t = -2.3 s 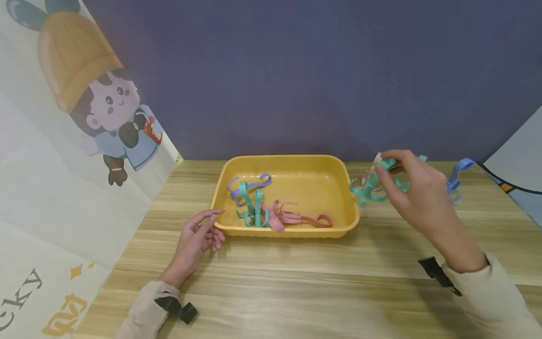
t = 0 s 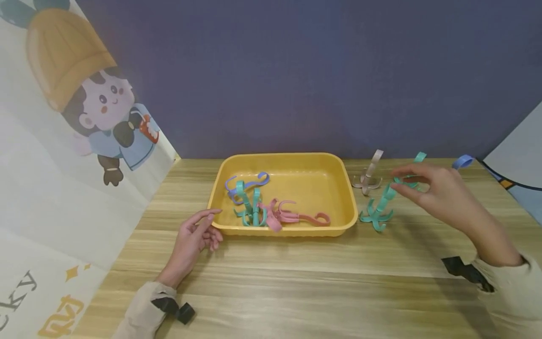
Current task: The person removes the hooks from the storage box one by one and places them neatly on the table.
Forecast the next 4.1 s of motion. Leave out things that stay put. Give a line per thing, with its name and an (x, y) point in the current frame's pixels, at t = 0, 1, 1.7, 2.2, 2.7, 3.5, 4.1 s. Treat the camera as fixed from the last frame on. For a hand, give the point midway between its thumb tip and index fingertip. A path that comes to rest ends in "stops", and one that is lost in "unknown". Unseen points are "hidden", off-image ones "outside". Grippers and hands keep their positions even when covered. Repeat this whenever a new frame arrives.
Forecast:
pink plastic hook: (299, 217) (299, 217) (299, 217) (299, 216) (298, 217) (295, 185) (312, 175)
right hand: (396, 182) (324, 207) (315, 214) (315, 224) (319, 224) (323, 199) (337, 185)

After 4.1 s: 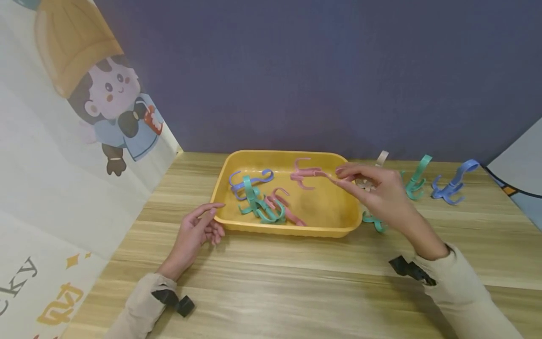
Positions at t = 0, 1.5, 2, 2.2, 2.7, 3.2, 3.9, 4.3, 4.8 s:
pink plastic hook: (318, 173) (452, 161) (447, 195) (439, 203) (435, 211) (433, 212) (436, 213) stops
right hand: (343, 184) (488, 139) (464, 171) (449, 182) (436, 190) (441, 194) (438, 191) (438, 185) (404, 191)

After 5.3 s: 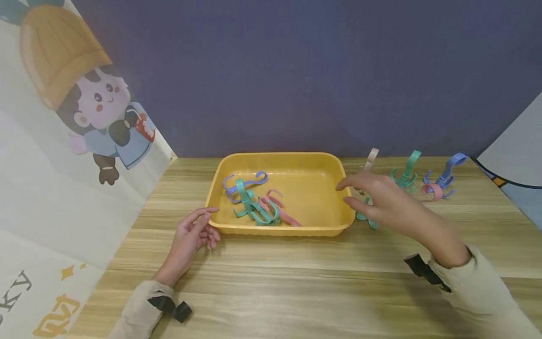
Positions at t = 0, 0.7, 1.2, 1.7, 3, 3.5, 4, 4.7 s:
pink plastic hook: (281, 212) (281, 212) (281, 213) (282, 212) (294, 187) (312, 183) (330, 184) (391, 168)
right hand: (345, 196) (296, 223) (295, 225) (303, 227) (314, 189) (328, 174) (341, 173) (415, 145)

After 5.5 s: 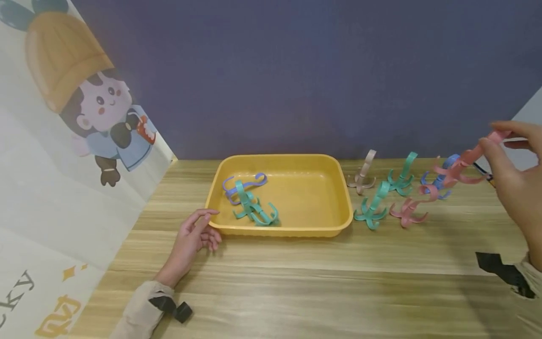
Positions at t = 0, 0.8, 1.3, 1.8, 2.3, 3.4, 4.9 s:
pink plastic hook: (464, 162) (459, 198) (458, 207) (448, 210) stops
right hand: (496, 127) (474, 176) (473, 183) (471, 173) (428, 173) (274, 182) (250, 193)

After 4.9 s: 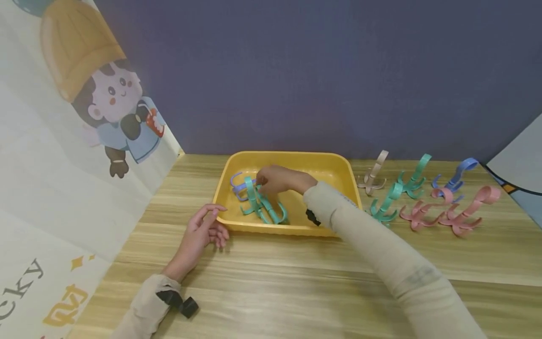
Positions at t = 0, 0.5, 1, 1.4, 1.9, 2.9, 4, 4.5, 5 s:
teal plastic hook: (270, 208) (286, 208) (300, 206) (310, 206) (312, 207) (330, 191) (384, 219) (389, 244) (390, 247)
right hand: (258, 189) (262, 190) (292, 190) (314, 187) (307, 195) (341, 178) (406, 209) (403, 230) (402, 234)

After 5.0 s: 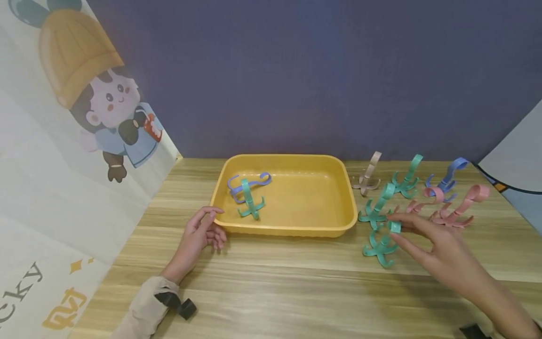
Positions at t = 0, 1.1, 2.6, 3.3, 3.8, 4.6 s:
teal plastic hook: (250, 202) (250, 202) (250, 202) (249, 199) (264, 190) (281, 175)
right hand: (394, 233) (393, 219) (243, 183) (247, 188) (259, 178) (275, 161)

